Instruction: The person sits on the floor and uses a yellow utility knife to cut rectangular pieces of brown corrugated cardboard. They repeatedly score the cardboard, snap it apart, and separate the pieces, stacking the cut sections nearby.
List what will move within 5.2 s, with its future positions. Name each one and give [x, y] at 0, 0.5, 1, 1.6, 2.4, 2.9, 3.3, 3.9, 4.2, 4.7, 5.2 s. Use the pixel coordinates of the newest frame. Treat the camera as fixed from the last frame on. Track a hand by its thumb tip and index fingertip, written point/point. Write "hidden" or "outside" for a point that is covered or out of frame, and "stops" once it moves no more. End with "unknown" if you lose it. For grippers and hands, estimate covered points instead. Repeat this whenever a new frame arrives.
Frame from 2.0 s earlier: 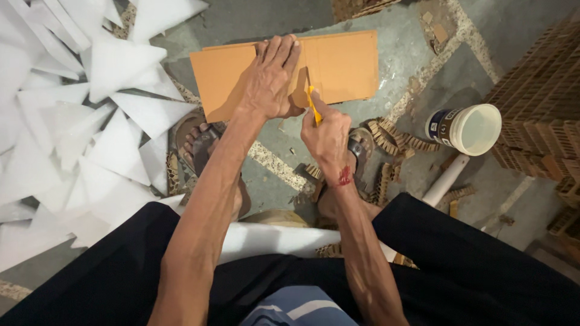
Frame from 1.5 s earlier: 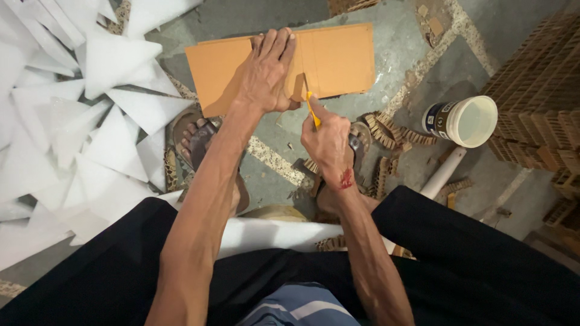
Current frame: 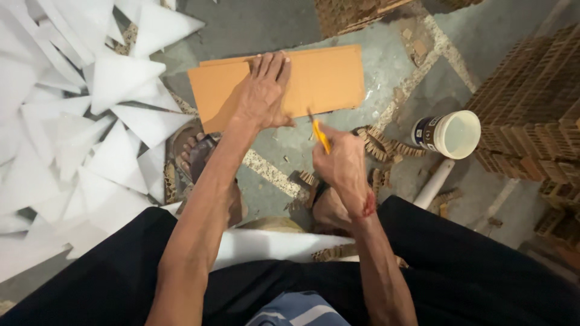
yellow utility knife: [320, 134] [306, 88] [301, 80] [306, 91] [309, 113] [311, 130] [310, 136] [313, 100] [306, 79] [304, 73] [302, 69]
left hand: [291, 126]/[286, 60] [292, 119]/[289, 61] [292, 113]/[287, 62] [282, 92]/[287, 58] [289, 114]/[287, 60] [292, 118]/[288, 62] [292, 118]/[288, 62] [294, 116]/[287, 62] [292, 107]/[286, 63] [294, 116]/[287, 61] [293, 116]/[285, 57]
right hand: [321, 141]/[321, 120] [307, 97]/[309, 75] [302, 85]/[300, 65] [306, 101]/[305, 79] [307, 118]/[307, 99] [309, 138]/[309, 120] [307, 139]/[309, 120] [311, 107]/[316, 85] [305, 88]/[308, 66] [302, 80]/[305, 58] [304, 78]/[300, 62]

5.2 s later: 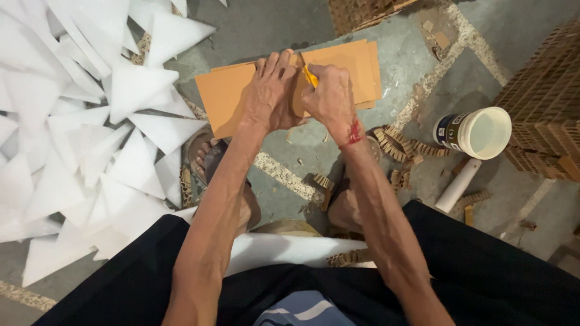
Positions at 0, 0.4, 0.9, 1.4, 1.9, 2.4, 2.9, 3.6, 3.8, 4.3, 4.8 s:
yellow utility knife: [310, 76] [317, 102] [318, 131] [324, 145] [338, 145] [335, 149] [335, 150] [355, 154] [352, 153] [334, 136] [350, 133]
scored honeycomb cardboard panel: [286, 87] [287, 85] [288, 85] [286, 86] [293, 104] [293, 104] [293, 104] [293, 104] [293, 97] [289, 105] [315, 112]
left hand: [303, 122]/[293, 64] [302, 116]/[293, 68] [302, 122]/[295, 69] [298, 126]/[293, 67] outside outside outside [399, 129]/[382, 101] [313, 89]/[298, 46] [305, 97]/[279, 67] [308, 97]/[302, 93]
right hand: [312, 85]/[308, 69] [319, 109]/[313, 92] [317, 137]/[316, 118] [323, 152]/[324, 133] [333, 151]/[341, 137] [331, 155]/[336, 142] [330, 154]/[336, 141] [352, 141]/[351, 136] [346, 135]/[346, 137] [324, 114]/[323, 120] [364, 100]/[350, 105]

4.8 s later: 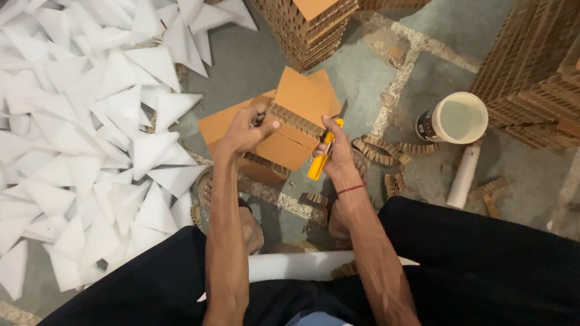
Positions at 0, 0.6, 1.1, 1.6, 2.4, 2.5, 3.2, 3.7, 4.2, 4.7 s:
yellow utility knife: [326, 145] [310, 111] hidden hidden [321, 127] stops
scored honeycomb cardboard panel: [288, 134] [259, 110] [275, 113] [279, 111] [287, 125] [287, 123] [281, 111] [296, 95] [301, 119] [290, 124]
thin cardboard scrap strip: hidden hidden hidden hidden [308, 116] [310, 114] [383, 82] hidden hidden hidden
left hand: [275, 123]/[273, 122] [246, 101]/[232, 111] [264, 105]/[245, 119] [281, 139]/[278, 123] [313, 159]/[305, 148] [316, 156]/[305, 143] [295, 144]/[293, 120] [290, 139]/[278, 93] [286, 137]/[270, 94] [269, 129]/[255, 93]
right hand: [328, 116]/[322, 124] [315, 102]/[316, 94] [304, 105]/[293, 102] [312, 103]/[304, 96] [307, 103]/[306, 98] [312, 96]/[309, 94] [383, 104]/[386, 102] [359, 121]/[338, 90] [315, 122]/[332, 104] [307, 122]/[303, 98]

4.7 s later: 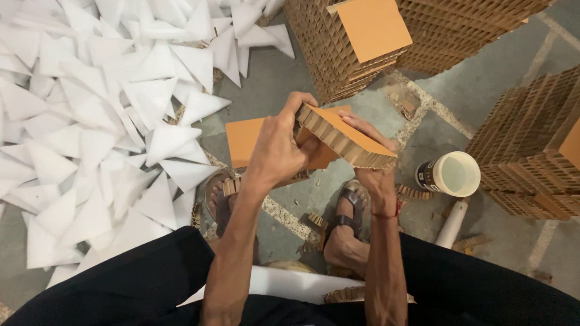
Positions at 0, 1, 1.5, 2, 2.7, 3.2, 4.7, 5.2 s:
scored honeycomb cardboard panel: [333, 138] [301, 133] [302, 140] [298, 136] [295, 135] [298, 135] [301, 134] [304, 134]
left hand: [313, 138]/[310, 103] [281, 119]/[261, 111] [286, 145]/[271, 134] [285, 140]/[268, 128] [284, 138]/[274, 125] [285, 146]/[275, 126] [281, 120]/[282, 133] [288, 119]/[283, 132]
right hand: [342, 140]/[344, 118] [333, 171]/[333, 153] [333, 135]/[343, 127] [327, 122]/[336, 109] [312, 121]/[325, 100] [311, 123]/[325, 107] stops

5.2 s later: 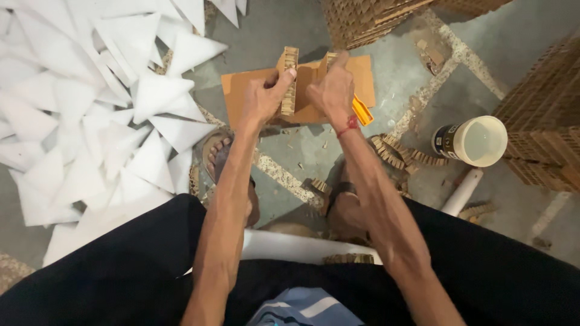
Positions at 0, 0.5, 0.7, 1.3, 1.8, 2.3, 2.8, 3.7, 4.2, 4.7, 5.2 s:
scored honeycomb cardboard panel: [307, 90] [314, 97] [325, 97] [348, 100] [347, 102] [339, 111] [338, 125] [343, 171] [343, 171] [343, 171] [323, 99]
left hand: [291, 72]/[283, 87] [291, 70]/[289, 77] [291, 71]/[287, 78] [292, 71]/[286, 80] [291, 73]/[283, 85] [262, 69]/[270, 73] [225, 77]/[247, 77] [260, 63]/[232, 43] outside/[184, 252] [260, 254]/[147, 173] [251, 83]/[229, 87]
right hand: [318, 77]/[339, 56] [332, 65]/[327, 58] [335, 67]/[325, 67] [334, 67]/[331, 68] [334, 68]/[331, 68] [363, 78]/[362, 73] [378, 146]/[371, 147] [327, 189]/[330, 183] [326, 186]/[324, 182] [328, 186]/[327, 177] [393, 112]/[395, 110]

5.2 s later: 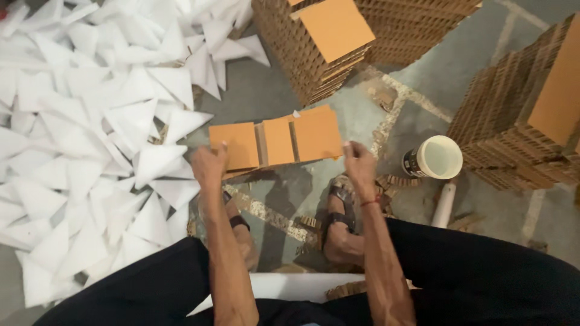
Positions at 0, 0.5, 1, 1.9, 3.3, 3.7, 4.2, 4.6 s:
yellow utility knife: [322, 165] [322, 165] [322, 165] [322, 165] [249, 126] [254, 135] [269, 164] [275, 173]
scored honeycomb cardboard panel: [277, 141] [274, 139] outside [350, 31] hidden hidden hidden hidden
plain honeycomb cardboard panel: [277, 138] [277, 138] [277, 138] [277, 138] [265, 131] [267, 130] [273, 131] [275, 134]
left hand: [225, 143]/[208, 150] [228, 142]/[215, 137] outside [265, 166]/[237, 126] [250, 165]/[244, 125] [246, 146]/[245, 120] [256, 164]/[246, 121] [260, 165]/[247, 119]
right hand: [348, 146]/[352, 144] [326, 150]/[334, 137] [367, 44]/[359, 48] [355, 54]/[349, 71] [267, 138]/[263, 127] [270, 147]/[265, 137] [277, 176]/[274, 158] [278, 188]/[279, 167]

